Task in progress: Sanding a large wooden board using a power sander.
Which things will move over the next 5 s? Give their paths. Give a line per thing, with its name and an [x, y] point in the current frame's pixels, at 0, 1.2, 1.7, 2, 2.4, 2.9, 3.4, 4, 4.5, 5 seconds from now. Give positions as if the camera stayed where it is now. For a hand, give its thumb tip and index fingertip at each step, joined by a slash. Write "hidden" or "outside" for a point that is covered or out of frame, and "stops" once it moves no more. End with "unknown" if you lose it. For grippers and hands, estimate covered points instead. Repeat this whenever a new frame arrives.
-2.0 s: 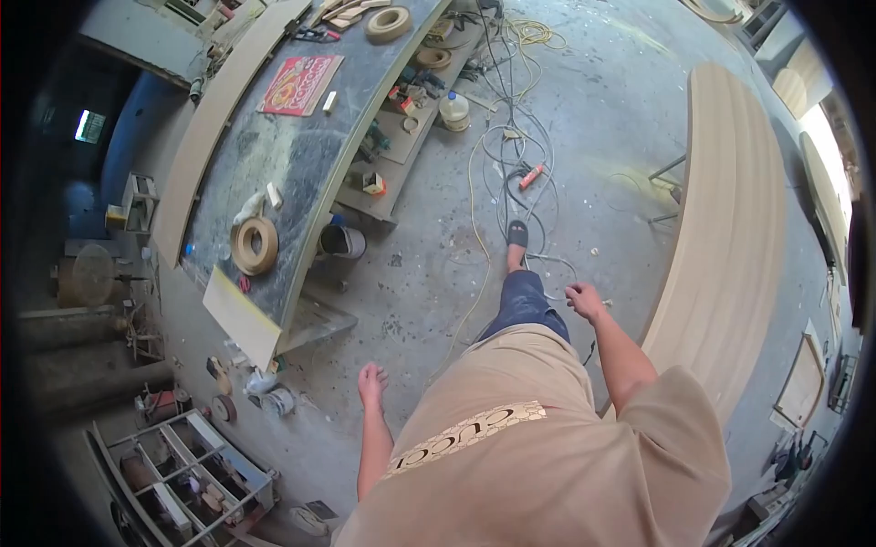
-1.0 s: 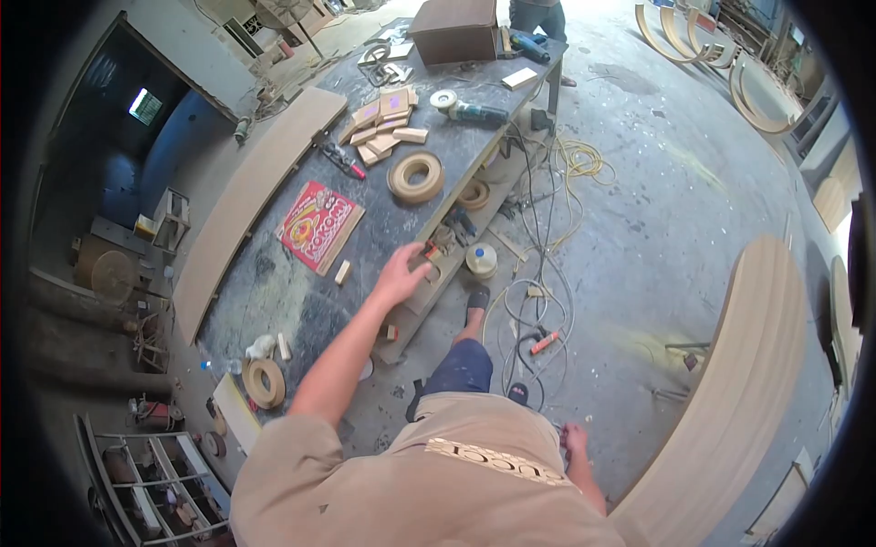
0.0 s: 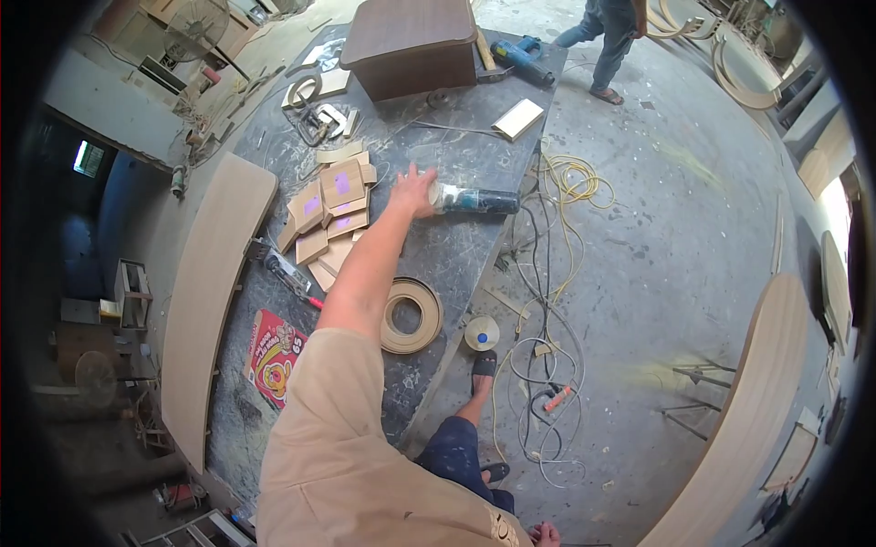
teal corded disc sander: [465, 200] outside outside hidden hidden hidden hidden outside outside outside
left hand: [430, 213]/[434, 176] outside [460, 517]/[464, 502] [535, 501]/[530, 493] unknown
right hand: [546, 522]/[539, 521] outside unknown

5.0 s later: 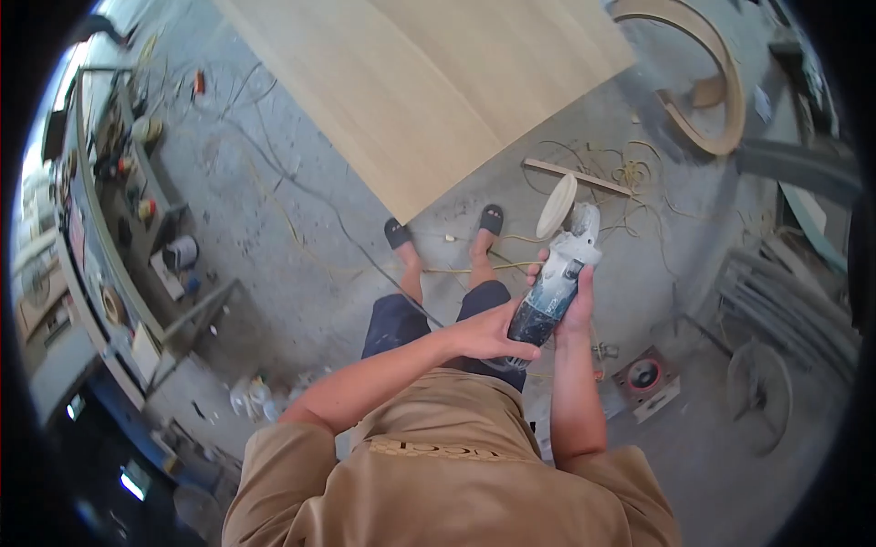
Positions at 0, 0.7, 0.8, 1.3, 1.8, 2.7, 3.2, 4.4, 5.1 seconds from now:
teal corded disc sander: [553, 289] [526, 239] [509, 240] [441, 256] [519, 207] [527, 201] [482, 212] [632, 119] [598, 124]
left hand: [540, 354]/[540, 311] [412, 115]/[396, 87] [412, 115]/[396, 85] [406, 115]/[389, 86] [404, 114]/[386, 86] [400, 114]/[383, 88] [392, 119]/[383, 90] [445, 73]/[416, 49] [435, 76]/[413, 52]
right hand: [595, 265]/[547, 247] [515, 262]/[537, 213] [499, 268]/[519, 215] [443, 287]/[448, 233] [503, 224]/[532, 181] [510, 217]/[540, 176] [481, 243]/[495, 192] [621, 122]/[641, 100] [598, 149]/[608, 112]

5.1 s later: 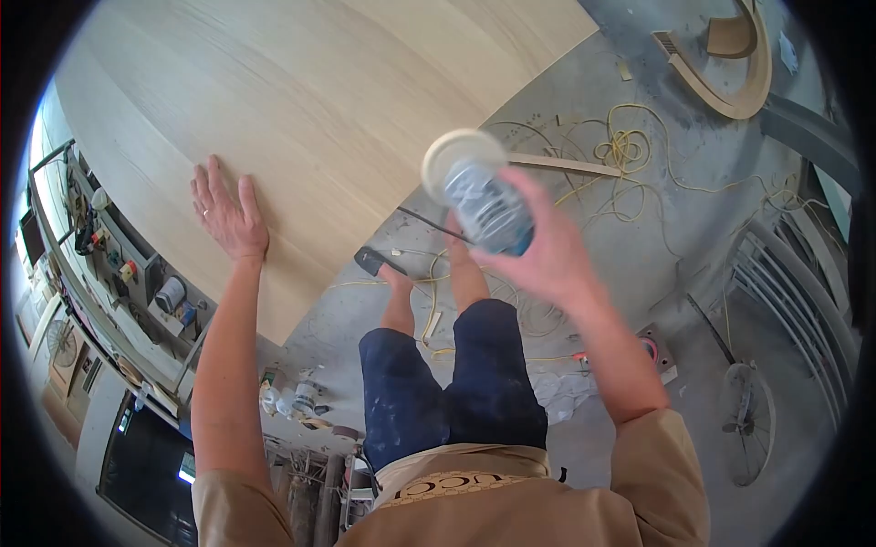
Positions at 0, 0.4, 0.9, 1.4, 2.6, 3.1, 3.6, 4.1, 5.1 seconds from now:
teal corded disc sander: [485, 202] [636, 123] [606, 122] [579, 135] [611, 125] [515, 193] [527, 187] [503, 195] [487, 320]
right hand: [481, 253]/[509, 170] [610, 122]/[653, 80] [583, 147]/[628, 85] [556, 173]/[604, 102] [586, 139]/[634, 84] [489, 232]/[542, 158] [501, 223]/[554, 152] [489, 243]/[530, 161] [460, 318]/[538, 288]

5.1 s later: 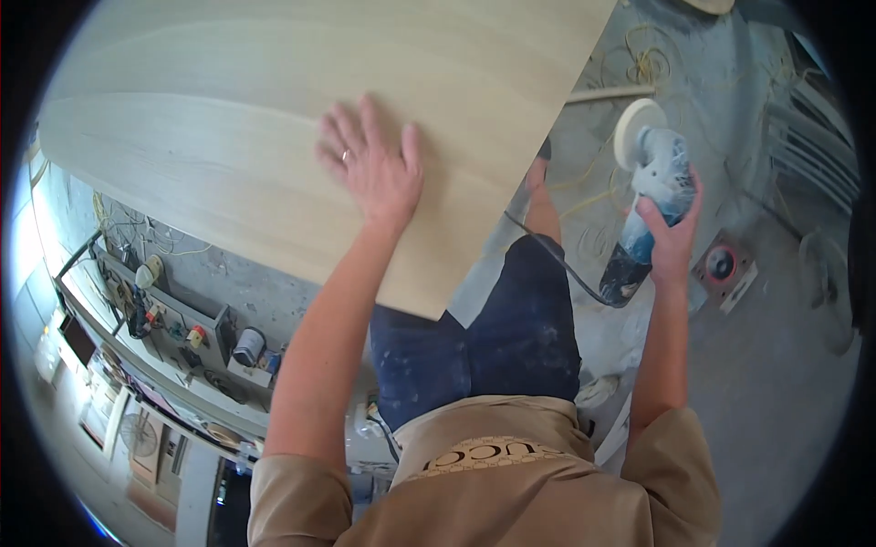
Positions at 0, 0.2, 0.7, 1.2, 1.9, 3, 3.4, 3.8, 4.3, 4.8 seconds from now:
teal corded disc sander: [652, 202] [624, 268] [544, 337] [433, 345] [440, 344] [374, 323] [270, 281] [325, 306] [296, 294] [427, 346]
left hand: [411, 128]/[360, 98] [356, 155]/[348, 115] [326, 128]/[314, 85] [317, 121]/[303, 78] [294, 125]/[279, 82] [305, 132]/[298, 90] [250, 136]/[267, 104] [180, 134]/[178, 102] [174, 136]/[171, 104] [171, 137]/[168, 107]
right hand: [636, 203]/[675, 165] [612, 271]/[656, 241] [525, 340]/[571, 323] [404, 356]/[458, 339] [413, 347]/[467, 337] [352, 333]/[407, 321] [255, 300]/[293, 276] [302, 311]/[352, 302] [277, 310]/[327, 293] [409, 338]/[458, 338]

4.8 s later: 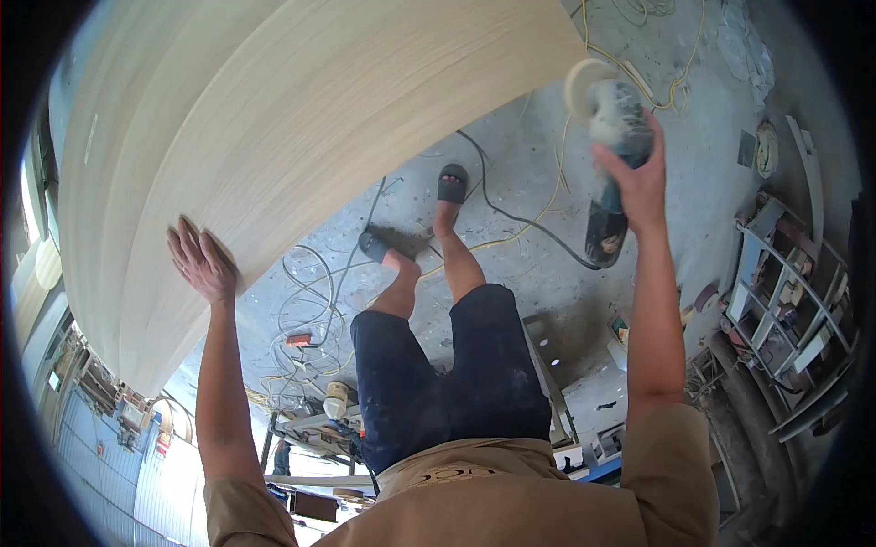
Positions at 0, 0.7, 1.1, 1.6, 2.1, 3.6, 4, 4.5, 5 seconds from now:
teal corded disc sander: [617, 145] [360, 267] [260, 327] [394, 263] [329, 280] [217, 367] [266, 351] [240, 348] [326, 347]
left hand: [203, 235]/[180, 218] [220, 235]/[198, 210] [172, 290]/[154, 276] [172, 292]/[154, 278] [168, 298]/[152, 283] [156, 329]/[142, 317] [157, 327]/[142, 316] [154, 329]/[141, 316] [218, 337]/[192, 315]
right hand: [593, 147]/[631, 110] [346, 295]/[382, 233] [269, 349]/[267, 301] [361, 272]/[418, 221] [324, 314]/[350, 254] [226, 387]/[217, 353] [254, 358]/[271, 328] [246, 370]/[244, 334] [306, 352]/[346, 325]

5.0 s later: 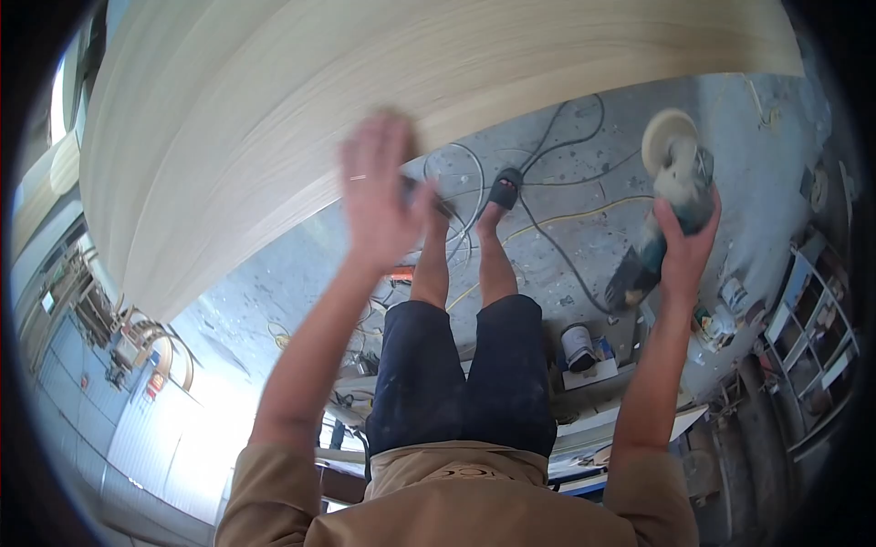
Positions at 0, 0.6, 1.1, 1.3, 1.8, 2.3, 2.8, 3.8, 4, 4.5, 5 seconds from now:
teal corded disc sander: [673, 202] [626, 237] [567, 226] [549, 228] [659, 204] [456, 247] [413, 258] [497, 250] [483, 253] [521, 231] [484, 253]
left hand: [429, 177]/[397, 118] [498, 224]/[465, 162] [338, 142]/[315, 108] [325, 116]/[296, 86] [324, 112]/[292, 84] [339, 122]/[322, 78] [251, 161]/[239, 131] unknown
right hand: [659, 202]/[699, 180] [601, 256]/[656, 215] [554, 269]/[594, 202] [538, 266]/[576, 198] [640, 204]/[678, 173] [437, 280]/[476, 225] [397, 291]/[436, 236] [472, 275]/[527, 226] [454, 280]/[508, 230] [490, 260]/[548, 208] [457, 268]/[513, 225]

